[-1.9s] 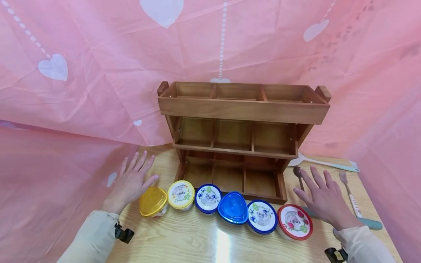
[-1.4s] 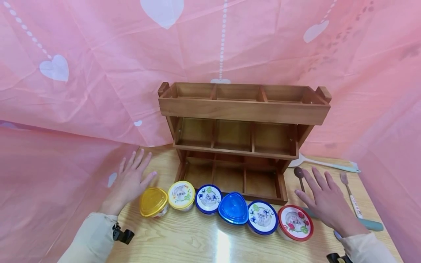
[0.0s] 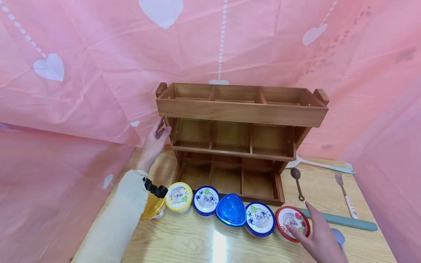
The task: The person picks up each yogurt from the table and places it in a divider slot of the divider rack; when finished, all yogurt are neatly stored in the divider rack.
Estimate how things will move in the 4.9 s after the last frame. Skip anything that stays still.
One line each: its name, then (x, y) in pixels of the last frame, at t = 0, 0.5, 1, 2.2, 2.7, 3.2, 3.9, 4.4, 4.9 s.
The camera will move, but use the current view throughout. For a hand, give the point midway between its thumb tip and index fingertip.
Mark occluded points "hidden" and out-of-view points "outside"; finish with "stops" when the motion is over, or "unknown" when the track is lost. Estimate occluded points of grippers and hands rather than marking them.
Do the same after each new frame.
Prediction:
yogurt cup with round red-rimmed lid: (292, 224) (291, 224) (290, 223) (290, 223) (300, 216) (283, 187) (266, 177) (261, 176) (260, 177)
left hand: (173, 121) (180, 122) (181, 125) stops
right hand: (303, 214) (299, 220) (297, 220) (297, 221) (307, 212) (289, 185) (272, 174) (267, 174) (266, 175)

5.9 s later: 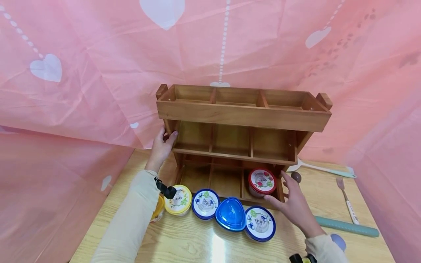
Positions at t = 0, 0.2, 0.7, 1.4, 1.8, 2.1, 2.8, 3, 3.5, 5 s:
yogurt cup with round blue-rimmed lid: (260, 224) (260, 224) (260, 224) (260, 223) (259, 223) (259, 224) (276, 225) (281, 220) (272, 198) (233, 174)
right hand: (280, 183) (286, 195) (281, 215) (269, 223) (267, 223) (267, 223) (285, 223) (290, 219) (280, 197) (241, 174)

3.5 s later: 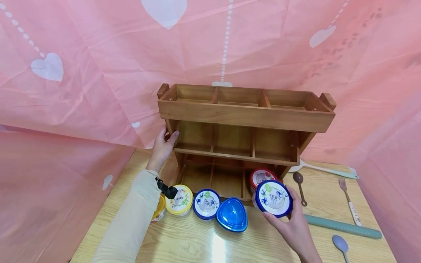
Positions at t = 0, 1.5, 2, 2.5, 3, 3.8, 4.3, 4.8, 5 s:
yogurt cup with round blue-rimmed lid: (274, 199) (234, 174) (230, 174) stops
right hand: (282, 198) (242, 174) (237, 173) (235, 173) (235, 174) (240, 175) (247, 185) (248, 196) (249, 199)

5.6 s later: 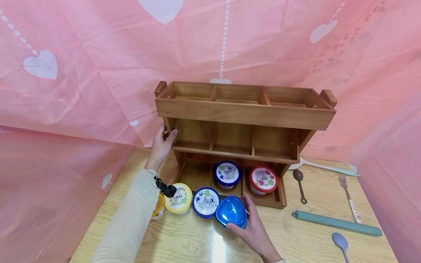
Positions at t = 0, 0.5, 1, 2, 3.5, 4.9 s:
yogurt cup with triangular blue lid: (232, 213) (231, 213) (233, 212) (239, 210) (204, 172) (193, 168)

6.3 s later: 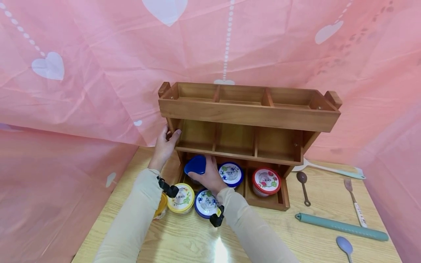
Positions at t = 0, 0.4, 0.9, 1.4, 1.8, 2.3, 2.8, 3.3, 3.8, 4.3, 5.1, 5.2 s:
yogurt cup with round blue-rimmed lid: (208, 204) (208, 204) (208, 204) (208, 204) (208, 204) (208, 204) (208, 204) (208, 203) (209, 203) (209, 204) (239, 189) (247, 184)
right hand: (204, 160) (205, 166) (208, 176) (219, 187) (226, 195) (226, 203) (222, 203) (219, 204) (219, 204) (219, 204) (251, 191) (259, 187)

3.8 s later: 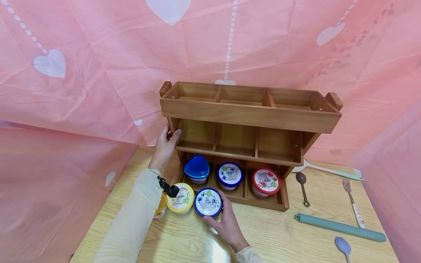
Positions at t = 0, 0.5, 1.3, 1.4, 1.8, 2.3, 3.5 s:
yogurt cup with round blue-rimmed lid: (209, 203) (209, 204) (240, 189) (248, 184) (276, 165) (285, 151) (281, 141)
right hand: (219, 204) (219, 204) (252, 191) (260, 188) (289, 169) (298, 156) (291, 141)

